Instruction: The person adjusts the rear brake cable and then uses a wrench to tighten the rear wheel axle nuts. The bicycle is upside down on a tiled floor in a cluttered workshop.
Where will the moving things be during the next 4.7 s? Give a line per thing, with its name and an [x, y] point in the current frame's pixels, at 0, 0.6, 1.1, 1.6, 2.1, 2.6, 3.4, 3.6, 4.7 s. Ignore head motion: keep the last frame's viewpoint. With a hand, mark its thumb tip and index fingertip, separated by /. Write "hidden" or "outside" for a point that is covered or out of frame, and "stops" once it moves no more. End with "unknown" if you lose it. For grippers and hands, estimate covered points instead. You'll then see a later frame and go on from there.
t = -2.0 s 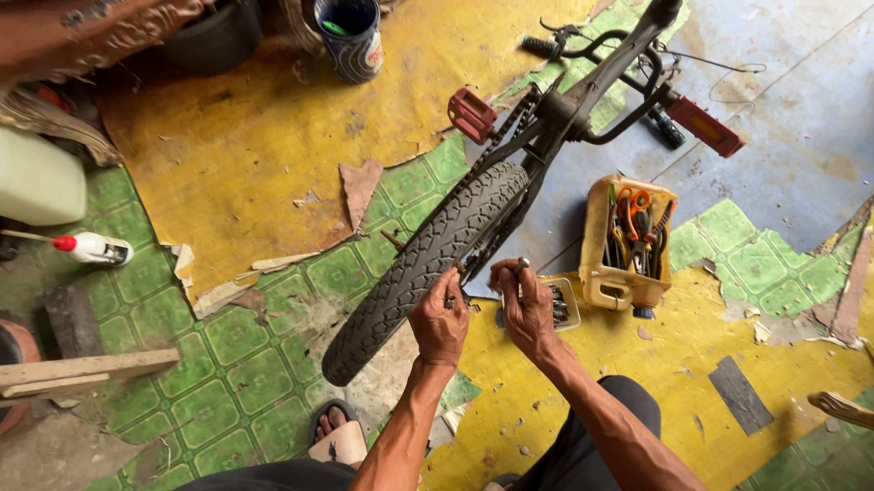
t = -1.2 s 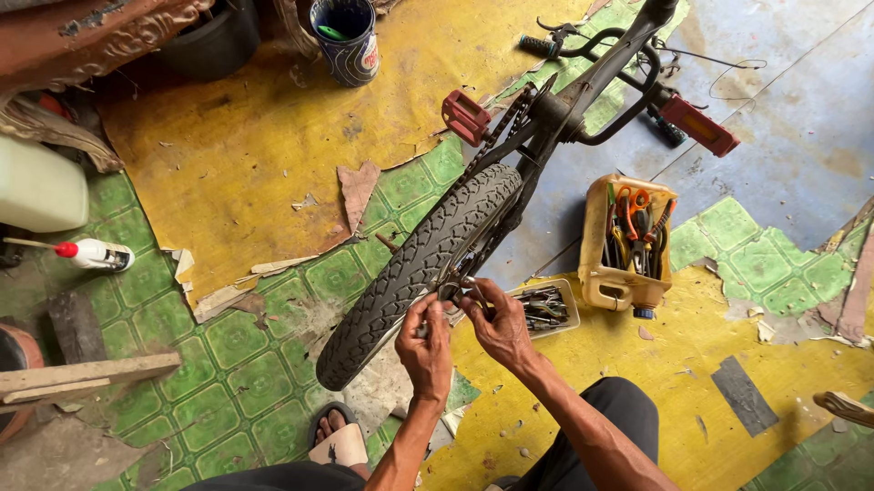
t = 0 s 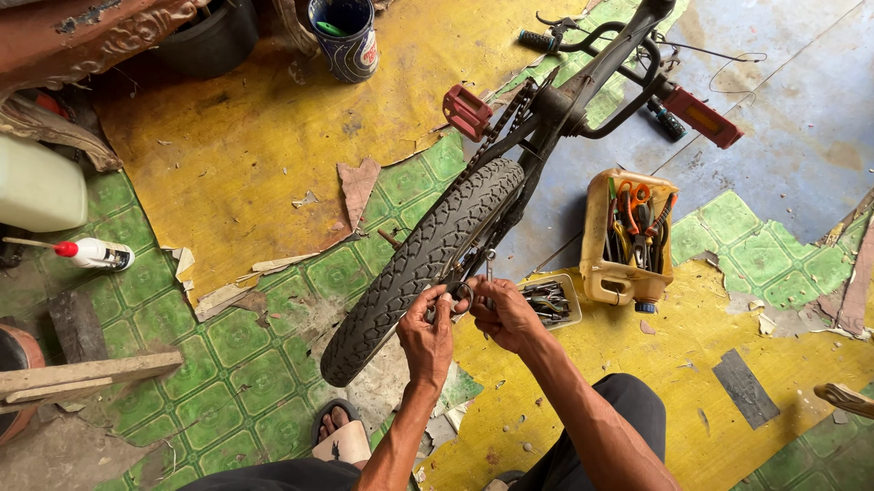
small metal wrench: [489, 271] [515, 294] [500, 295] [503, 278] [491, 279] hidden hidden hidden [504, 276]
left hand: [447, 296]/[447, 288] [452, 294]/[448, 291] [447, 297]/[444, 289] [449, 310]/[453, 287] [453, 316]/[449, 291] [453, 302]/[446, 283] [466, 287]/[465, 297] [461, 281]/[472, 311] [451, 276]/[460, 302]
right hand: [476, 280]/[470, 288] [485, 305]/[480, 314] [468, 311]/[469, 318] [471, 279]/[476, 272] [474, 283]/[486, 268] [495, 265]/[504, 276] [487, 262]/[503, 266] [490, 263]/[501, 267] [479, 279]/[479, 275]

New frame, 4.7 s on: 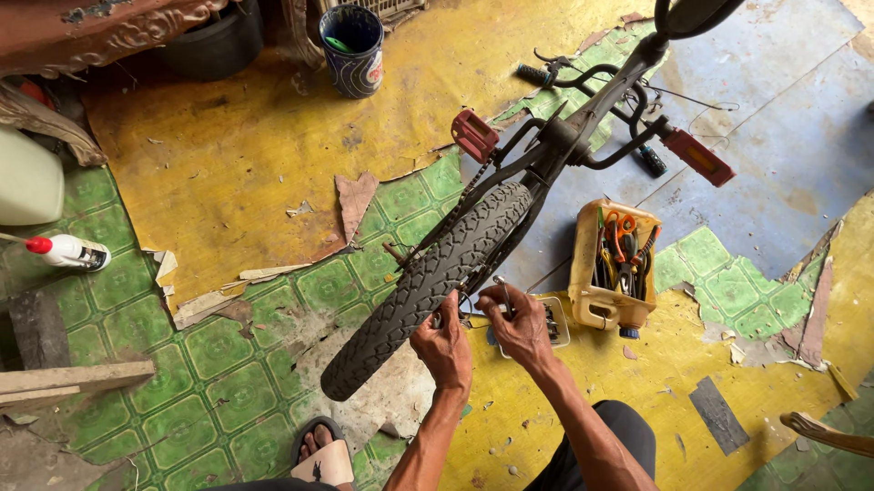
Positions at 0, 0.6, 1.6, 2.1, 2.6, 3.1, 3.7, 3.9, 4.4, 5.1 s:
small metal wrench: [505, 295] [527, 312] [485, 306] [484, 313] [514, 292] [517, 293] [512, 249] [513, 240] [518, 242] [511, 274]
left hand: [452, 292]/[458, 320] [450, 301]/[454, 318] [462, 306]/[462, 309] [468, 313]/[472, 313] [462, 309]/[463, 310] [460, 306]/[461, 313] [452, 298]/[454, 295] stops
right hand: [481, 297]/[480, 293] [496, 326]/[493, 327] [483, 311]/[485, 314] [492, 317]/[487, 318] [486, 316]/[489, 318] [491, 302]/[485, 315] [487, 251]/[484, 256] [482, 246]/[484, 259] [486, 243]/[487, 256] [485, 277]/[482, 284]

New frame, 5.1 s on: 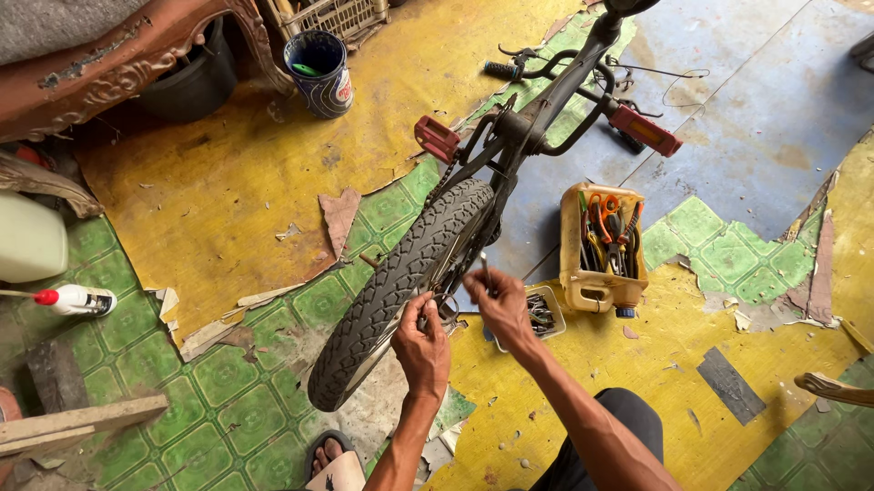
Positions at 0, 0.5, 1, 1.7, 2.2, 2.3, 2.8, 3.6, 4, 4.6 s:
small metal wrench: [486, 271] [488, 280] [484, 287] hidden hidden hidden [468, 281] [477, 366] stops
thin black brake cable: [452, 300] [451, 296] [446, 292] [446, 290] [453, 279] [453, 278] [459, 274] [459, 274] [463, 259] [469, 252]
left hand: [431, 303]/[434, 297] [428, 299]/[436, 292] [435, 315]/[423, 313] [454, 313]/[437, 299] [454, 298]/[437, 276] [452, 295]/[438, 274] [457, 286]/[441, 263] [446, 274]/[448, 270] [443, 274]/[434, 266] [447, 275]/[443, 265]
right hand: [465, 277]/[465, 284] [476, 288]/[468, 287] [491, 293]/[480, 300] [465, 284]/[461, 287] [453, 276]/[453, 292] [454, 280]/[455, 293] [479, 287]/[469, 290] [478, 287]/[480, 279] [459, 273]/[460, 267] [463, 271]/[462, 262]

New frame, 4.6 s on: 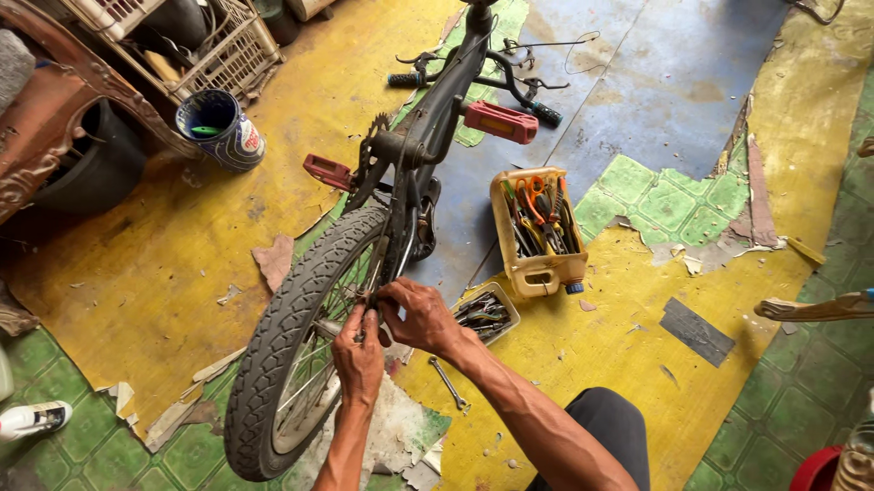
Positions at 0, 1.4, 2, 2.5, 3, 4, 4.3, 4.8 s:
thin black brake cable: [388, 282] [388, 294] [368, 297] [373, 295] stops
right hand: [384, 304]/[381, 295] [378, 309]/[382, 301] [362, 290]/[366, 285] [368, 291]/[374, 288] [380, 303]/[383, 296] stops

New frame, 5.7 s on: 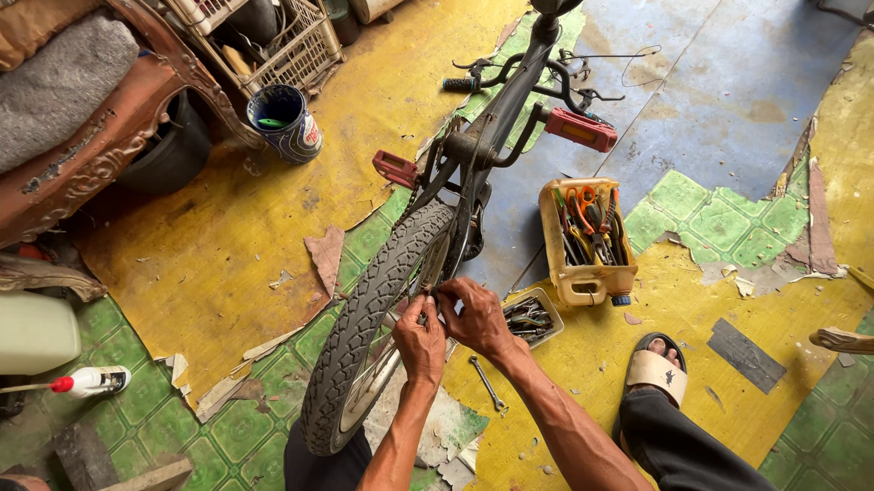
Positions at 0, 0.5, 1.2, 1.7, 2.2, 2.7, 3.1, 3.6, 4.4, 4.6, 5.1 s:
left hand: [430, 298]/[429, 292] [429, 296]/[429, 291] [430, 298]/[435, 299] [430, 298]/[434, 296] [429, 297]/[429, 291] [425, 301]/[429, 296] [431, 303]/[431, 296] [430, 304]/[432, 299] [437, 303]/[445, 302] [439, 304]/[442, 300] [441, 306]/[448, 304]

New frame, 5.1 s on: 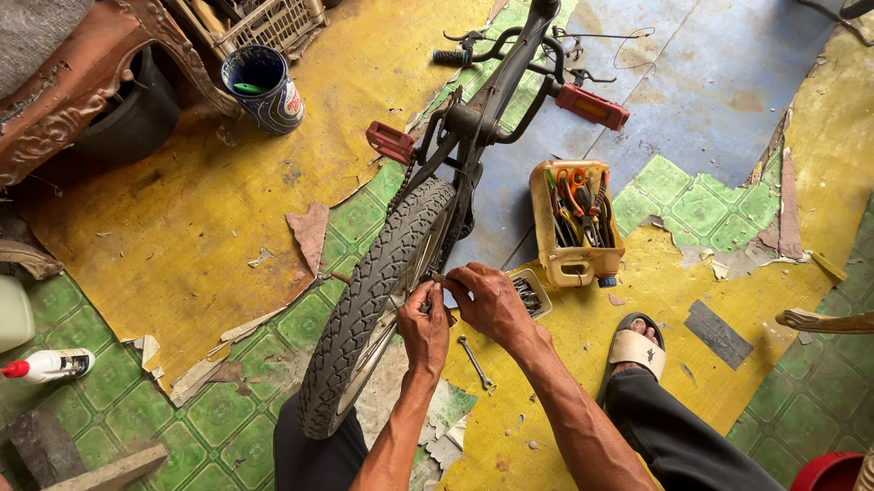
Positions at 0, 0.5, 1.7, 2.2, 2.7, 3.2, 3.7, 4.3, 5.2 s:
left hand: [437, 285]/[443, 283] [437, 286]/[445, 283] [438, 285]/[442, 280] [438, 287]/[437, 280] [438, 287]/[438, 279] [438, 288]/[438, 281] [437, 287]/[438, 279] [451, 313]/[448, 294] [411, 309]/[416, 310]
right hand: [447, 284]/[448, 279] [447, 276]/[466, 290] [451, 285]/[455, 277] [452, 274]/[462, 280] [448, 277]/[465, 289] [447, 280]/[462, 282] [443, 280]/[459, 283] [442, 277]/[446, 266] [433, 286]/[438, 279]

